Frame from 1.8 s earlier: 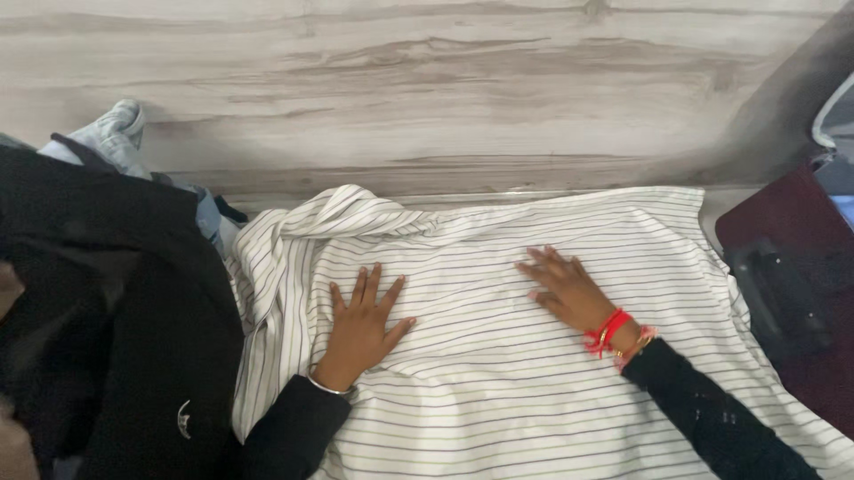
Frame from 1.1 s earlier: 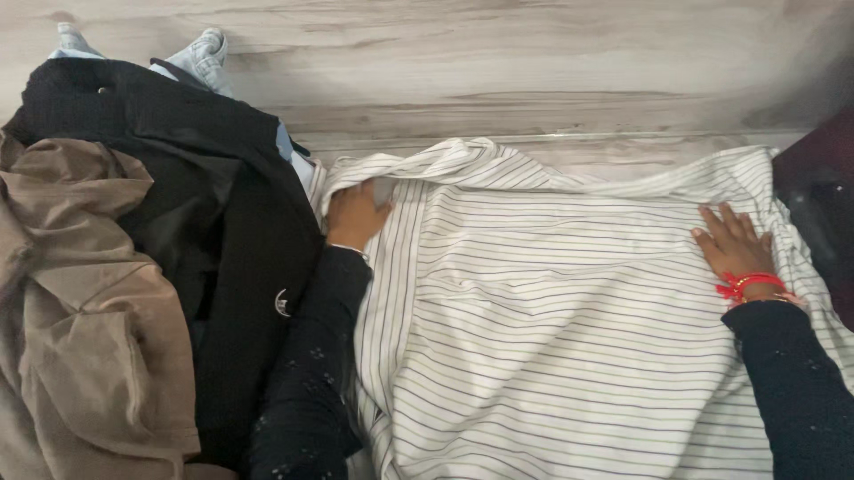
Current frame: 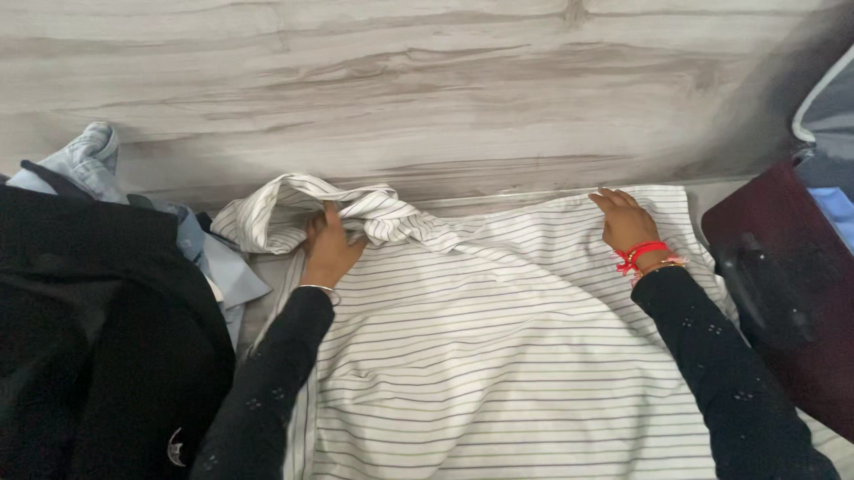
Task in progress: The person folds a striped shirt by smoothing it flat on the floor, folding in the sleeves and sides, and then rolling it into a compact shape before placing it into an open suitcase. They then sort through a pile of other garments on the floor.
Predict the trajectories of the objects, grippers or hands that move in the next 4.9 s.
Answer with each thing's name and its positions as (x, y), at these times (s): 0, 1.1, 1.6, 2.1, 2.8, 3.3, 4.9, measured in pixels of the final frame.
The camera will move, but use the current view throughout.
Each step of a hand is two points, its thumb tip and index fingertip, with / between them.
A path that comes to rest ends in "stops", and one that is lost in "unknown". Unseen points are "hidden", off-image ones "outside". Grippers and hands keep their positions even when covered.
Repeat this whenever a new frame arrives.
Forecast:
white striped shirt: (494, 347) (526, 429) (516, 407) (513, 371) (526, 370) (513, 377) (514, 380)
left hand: (366, 247)/(331, 201) (317, 381)/(305, 358) (426, 310)/(414, 272) (364, 300)/(350, 262) (434, 335)/(425, 295) (437, 326)/(427, 295) (318, 274)/(321, 240)
right hand: (612, 221)/(593, 197) (671, 344)/(645, 321) (634, 286)/(608, 271) (686, 255)/(669, 245) (592, 270)/(597, 241) (502, 272)/(500, 255) (594, 313)/(596, 302)

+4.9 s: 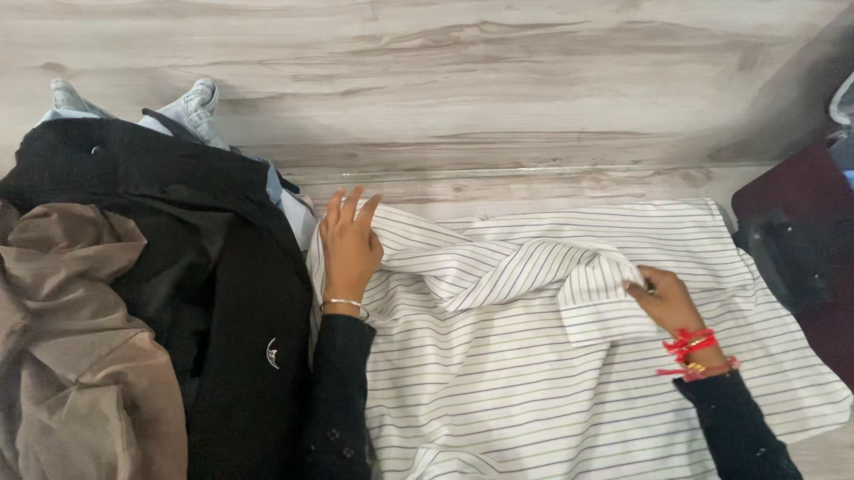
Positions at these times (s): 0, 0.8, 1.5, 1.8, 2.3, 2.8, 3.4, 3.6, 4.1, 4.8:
white striped shirt: (547, 340) (556, 336) (545, 346) (554, 328) (556, 324) (533, 287) (535, 287) (531, 288) (529, 297) (549, 308)
left hand: (370, 227)/(377, 195) (316, 252)/(329, 237) (332, 266)/(336, 257) (339, 239)/(336, 224) (506, 311)/(494, 249) (509, 266)/(499, 218) (383, 324)/(363, 275) (374, 308)/(341, 268) (350, 327)/(359, 266) outside
right hand: (625, 288)/(627, 278) (817, 219)/(808, 205) (692, 282)/(695, 276) (720, 211)/(738, 213) (605, 284)/(618, 251) (604, 253)/(616, 225) (604, 331)/(601, 286) (602, 332)/(601, 286) (652, 370)/(645, 328) (528, 349)/(513, 329)

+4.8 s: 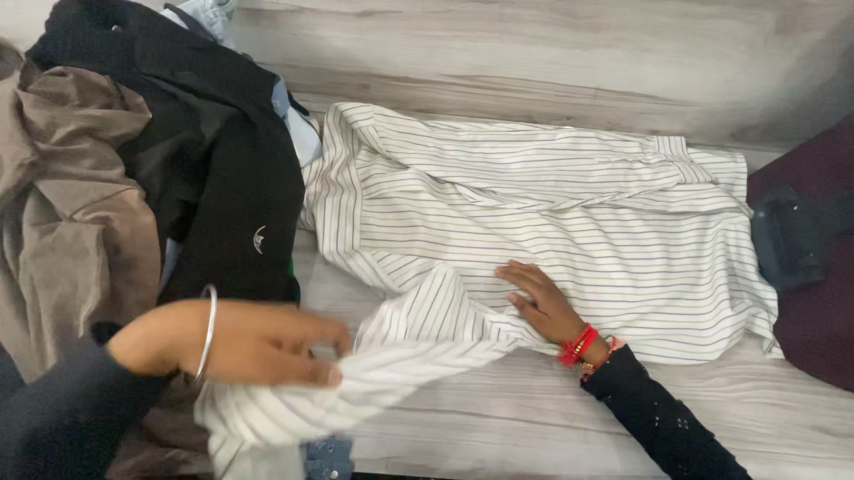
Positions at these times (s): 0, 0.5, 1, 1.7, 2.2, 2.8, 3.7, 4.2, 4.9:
white striped shirt: (527, 247) (504, 251) (509, 258) (511, 256) (503, 225) (504, 219) (491, 221) (498, 226) (512, 228)
left hand: (343, 381)/(352, 369) (362, 313)/(384, 306) (332, 326)/(350, 314) (331, 338)/(350, 331) (343, 226)/(344, 225) (514, 303)/(535, 270) (460, 305)/(478, 262) (464, 302)/(481, 260) (365, 321)/(367, 308)
right hand: (509, 295)/(497, 276) (552, 319)/(546, 283) (715, 378)/(715, 344) (748, 349)/(742, 341) (699, 253)/(698, 247) (731, 295)/(735, 266) (669, 278)/(683, 241) (737, 307)/(730, 294) (464, 281)/(461, 275)

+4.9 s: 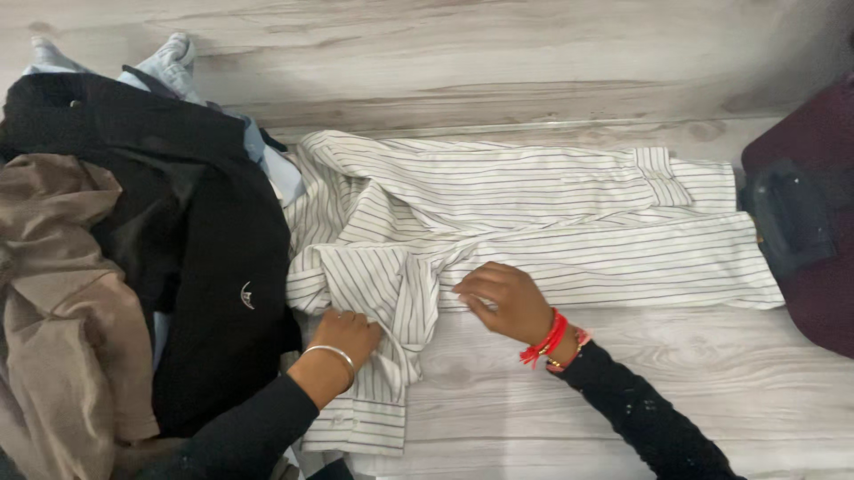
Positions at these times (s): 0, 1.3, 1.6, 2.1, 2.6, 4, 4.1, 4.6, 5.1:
white striped shirt: (507, 233) (502, 225) (491, 229) (502, 233) (498, 230) (500, 271) (497, 269) (487, 258) (487, 275)
left hand: (370, 347)/(371, 333) (326, 286)/(332, 275) (354, 268)/(346, 236) (411, 309)/(419, 285) (405, 299)/(414, 288) (383, 320)/(379, 301) (456, 319)/(455, 306) (684, 399)/(697, 378) (578, 381)/(608, 340)
right hand: (462, 298)/(458, 293) (697, 191)/(697, 187) (686, 198)/(696, 191) (752, 212)/(741, 177) (719, 218)/(727, 194) (695, 307)/(687, 291) (702, 265)/(704, 249) (675, 271)/(681, 239) (676, 225)/(648, 193)

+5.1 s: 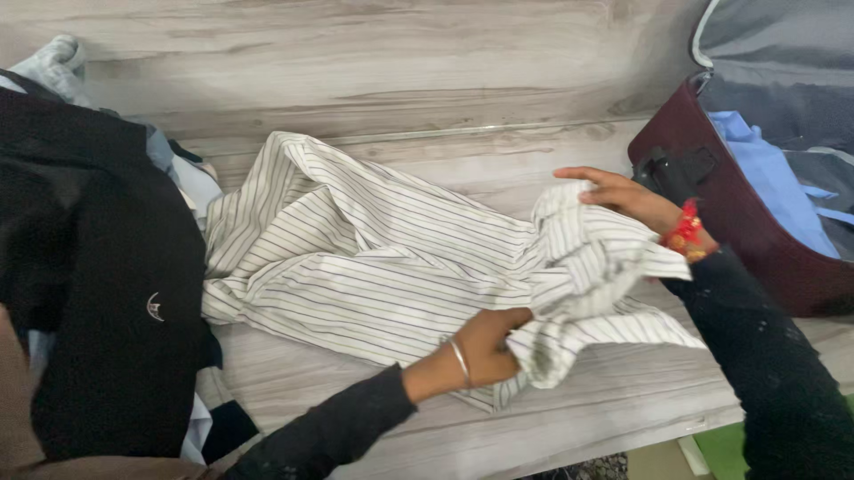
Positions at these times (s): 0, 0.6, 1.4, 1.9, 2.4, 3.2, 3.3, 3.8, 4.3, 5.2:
white striped shirt: (420, 267) (373, 259) (439, 266) (487, 298) (455, 255) (449, 205) (446, 206) (433, 167) (456, 272) (443, 265)
left hand: (509, 356)/(533, 316) (423, 306)/(410, 285) (476, 409)/(467, 384) (514, 449)/(497, 453) (499, 383)/(524, 336) (342, 204)/(326, 197) (342, 203)/(331, 196) (245, 165)/(256, 152) (377, 227)/(376, 206) (399, 239)/(395, 219)
right hand: (582, 206)/(557, 180) (447, 288)/(436, 254) (575, 357)/(541, 318) (636, 359)/(625, 337) (581, 183)/(580, 172) (357, 262)/(373, 228) (363, 253)/(366, 239) (480, 126)/(462, 121) (569, 226)/(567, 217) (448, 221)/(443, 211)

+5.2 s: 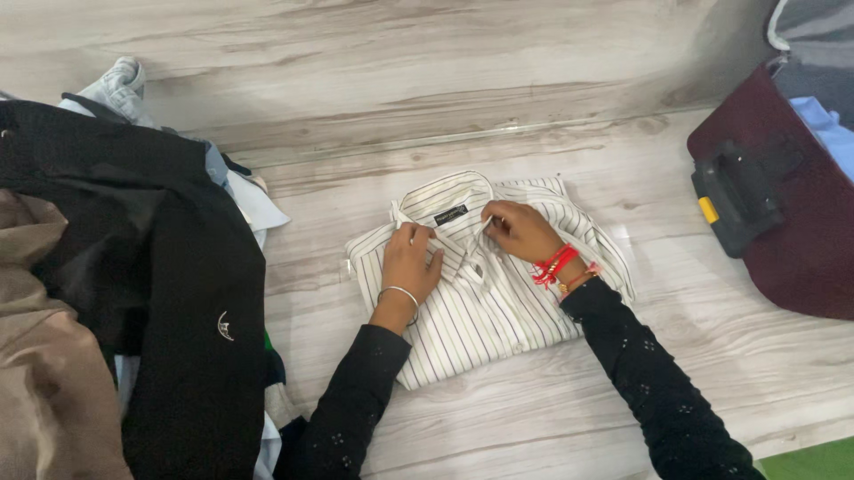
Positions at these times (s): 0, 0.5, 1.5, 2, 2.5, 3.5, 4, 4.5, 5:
white striped shirt: (487, 280) (485, 281) (497, 272) (506, 282) (542, 302) outside outside outside outside
maroon suitcase: (787, 193) (787, 193) outside outside outside outside outside outside outside
left hand: (440, 255)/(435, 234) (463, 271)/(446, 233) (539, 324)/(537, 283) (419, 272)/(384, 298) (462, 287)/(431, 265) outside outside outside (810, 258)/(827, 193)
right hand: (490, 235)/(485, 224) (476, 245)/(469, 215) (814, 248)/(842, 232) (592, 233)/(614, 207) (619, 273)/(608, 246) outside outside outside (818, 274)/(824, 248)

